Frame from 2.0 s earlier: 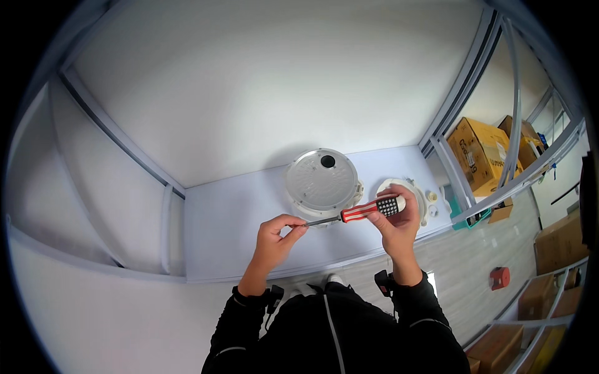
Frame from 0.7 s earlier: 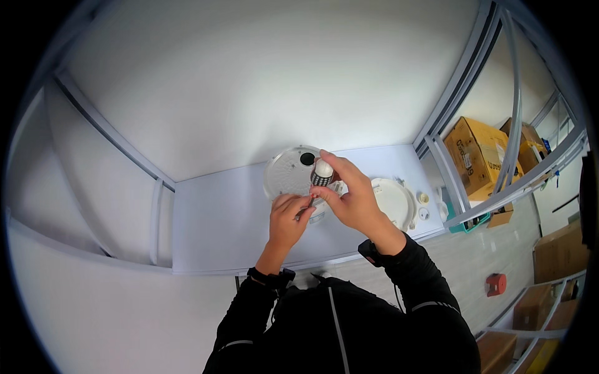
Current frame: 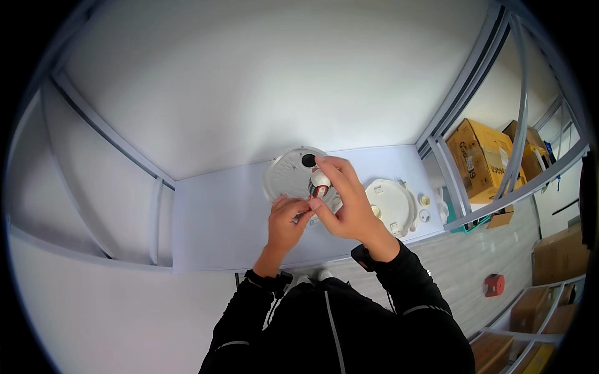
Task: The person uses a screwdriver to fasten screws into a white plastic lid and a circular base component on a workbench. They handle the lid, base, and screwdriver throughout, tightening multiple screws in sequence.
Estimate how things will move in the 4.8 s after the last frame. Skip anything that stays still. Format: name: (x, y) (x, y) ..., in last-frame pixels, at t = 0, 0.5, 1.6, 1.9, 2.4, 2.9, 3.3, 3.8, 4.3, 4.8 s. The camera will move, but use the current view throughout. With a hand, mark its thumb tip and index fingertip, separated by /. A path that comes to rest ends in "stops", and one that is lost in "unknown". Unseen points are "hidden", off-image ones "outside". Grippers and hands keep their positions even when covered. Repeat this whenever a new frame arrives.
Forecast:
red, white and black screwdriver: (318, 189) (315, 190) (314, 190) (311, 193) (319, 188) (318, 186) (309, 189) (318, 195) (317, 186) (329, 179)
left hand: (313, 212)/(308, 204) (314, 211)/(310, 206) (313, 211)/(309, 203) (312, 210)/(307, 202) (313, 213)/(309, 204) (311, 214)/(308, 204) (310, 213)/(308, 204) (310, 213)/(307, 204) (309, 213)/(304, 199) (285, 198)/(279, 192)
right hand: (307, 203)/(316, 162) (312, 195)/(320, 158) (314, 190)/(310, 163) (311, 190)/(310, 159) (317, 189)/(317, 152) (313, 193)/(314, 156) (306, 197)/(302, 156) (314, 197)/(313, 163) (305, 190)/(312, 157) (318, 185)/(332, 153)

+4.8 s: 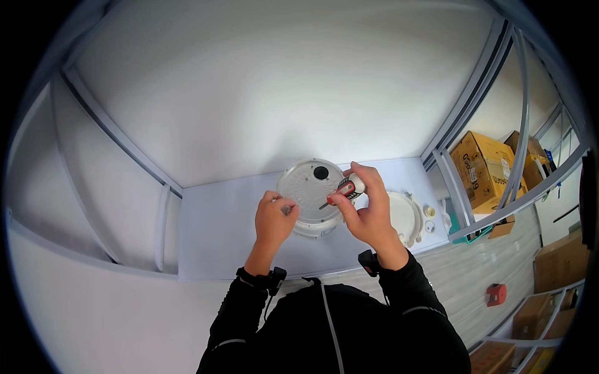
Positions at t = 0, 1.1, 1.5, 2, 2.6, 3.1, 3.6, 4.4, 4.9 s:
red, white and black screwdriver: (345, 191) (367, 188) (366, 186) (359, 179) (354, 181) (360, 180) (355, 194) (337, 207) (333, 205)
left hand: (297, 209)/(291, 204) (303, 203)/(304, 194) (303, 202)/(304, 195) (302, 204)/(303, 197) (293, 213)/(292, 195) (301, 223)/(294, 212) (331, 226)/(318, 223) (327, 228)/(319, 224) (321, 231)/(318, 226)
right hand: (333, 197)/(349, 166) (371, 195)/(406, 166) (368, 193)/(403, 163) (358, 185)/(389, 148) (356, 185)/(388, 150) (359, 185)/(395, 153) (349, 199)/(378, 161) (331, 210)/(342, 175) (325, 211)/(338, 175)

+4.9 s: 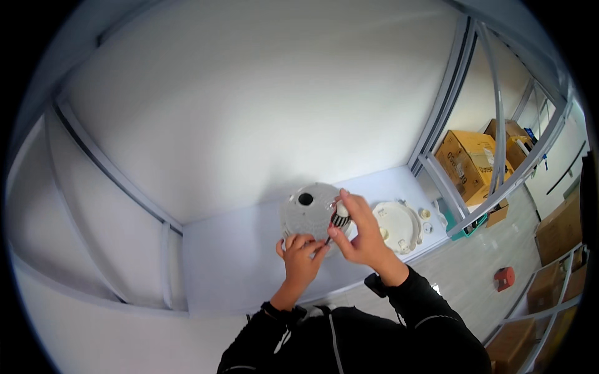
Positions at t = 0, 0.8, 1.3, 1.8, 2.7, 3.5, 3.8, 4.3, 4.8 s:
red, white and black screwdriver: (338, 221) (333, 222) (335, 223) (335, 223) (337, 220) (330, 216) (345, 205) (367, 200) (373, 200)
round white base with metal plate and black hole: (314, 215) (314, 215) (314, 215) (314, 215) (314, 215) (314, 215) (314, 215) (321, 214) (329, 217)
left hand: (327, 248)/(322, 245) (326, 248)/(323, 244) (327, 247)/(323, 242) (327, 247)/(324, 243) (326, 247)/(322, 243) (324, 250)/(319, 235) (307, 248)/(298, 225) (323, 248)/(311, 242) (324, 234)/(317, 227)
right hand: (331, 227)/(338, 192) (329, 225)/(333, 193) (329, 228)/(334, 198) (327, 237)/(331, 209) (335, 222)/(331, 197) (320, 229)/(324, 188) (329, 216)/(347, 175) (349, 208)/(372, 173) (355, 209)/(379, 176)

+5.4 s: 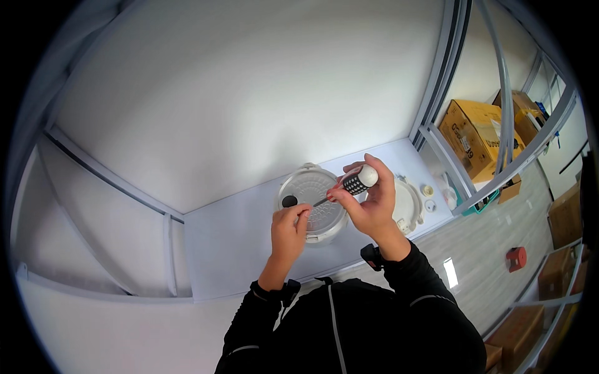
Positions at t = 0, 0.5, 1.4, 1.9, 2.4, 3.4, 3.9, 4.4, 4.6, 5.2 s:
red, white and black screwdriver: (350, 186) (344, 188) (347, 180) (345, 184) (337, 205) (326, 209) (324, 205) (329, 210) (322, 211) (321, 212)
left hand: (307, 212)/(307, 207) (304, 215)/(301, 210) (306, 233)/(292, 210) (306, 235)/(298, 230) (323, 235)/(322, 226) stops
right hand: (332, 194)/(360, 156) (330, 196)/(360, 154) (341, 183)/(363, 145) (338, 190)/(357, 150) (328, 216)/(332, 176) (315, 228)/(321, 180) (315, 223)/(319, 180) (324, 217)/(318, 179) (317, 222)/(312, 180) (318, 216)/(314, 178)

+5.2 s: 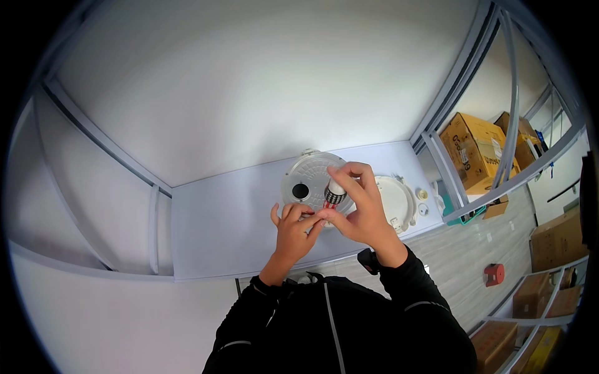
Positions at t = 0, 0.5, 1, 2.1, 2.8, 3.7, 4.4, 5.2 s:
red, white and black screwdriver: (332, 198) (333, 197) (335, 197) (338, 193) (337, 196) (359, 180) (355, 177) (354, 179)
left hand: (323, 222)/(322, 217) (322, 221)/(321, 217) (322, 222)/(320, 217) (319, 222)/(316, 215) (299, 201)/(296, 198) (294, 201)/(293, 192) (298, 199)/(298, 189) (301, 206)/(302, 195)
right hand: (326, 203)/(331, 163) (327, 206)/(330, 170) (334, 205)/(330, 171) (326, 207)/(332, 167) (325, 208)/(333, 170) (363, 183)/(395, 149) (358, 182)/(386, 142) (355, 178)/(377, 144)

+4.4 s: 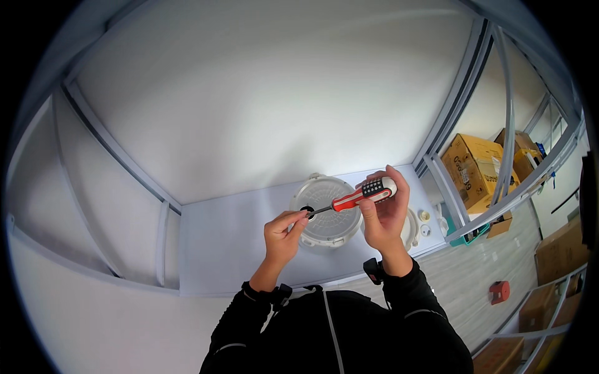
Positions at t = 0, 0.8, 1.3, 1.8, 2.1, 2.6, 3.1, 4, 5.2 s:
red, white and black screwdriver: (357, 198) (357, 201) (360, 201) (366, 198) (364, 203) (352, 212) (345, 217) (323, 223) (316, 232)
left hand: (304, 220)/(305, 211) (307, 227)/(308, 216) (312, 241)/(307, 216) (324, 242)/(312, 235) (335, 241)/(319, 237) (324, 245)/(315, 236) (324, 244)/(316, 239) (321, 242)/(315, 238) (318, 244)/(313, 240)
right hand: (359, 203)/(385, 166) (357, 200)/(378, 168) (361, 197)/(383, 171) (367, 195)/(389, 169) (361, 202)/(382, 170) (348, 214)/(363, 178) (338, 222)/(350, 186) (313, 233)/(318, 192) (310, 242)/(307, 212)

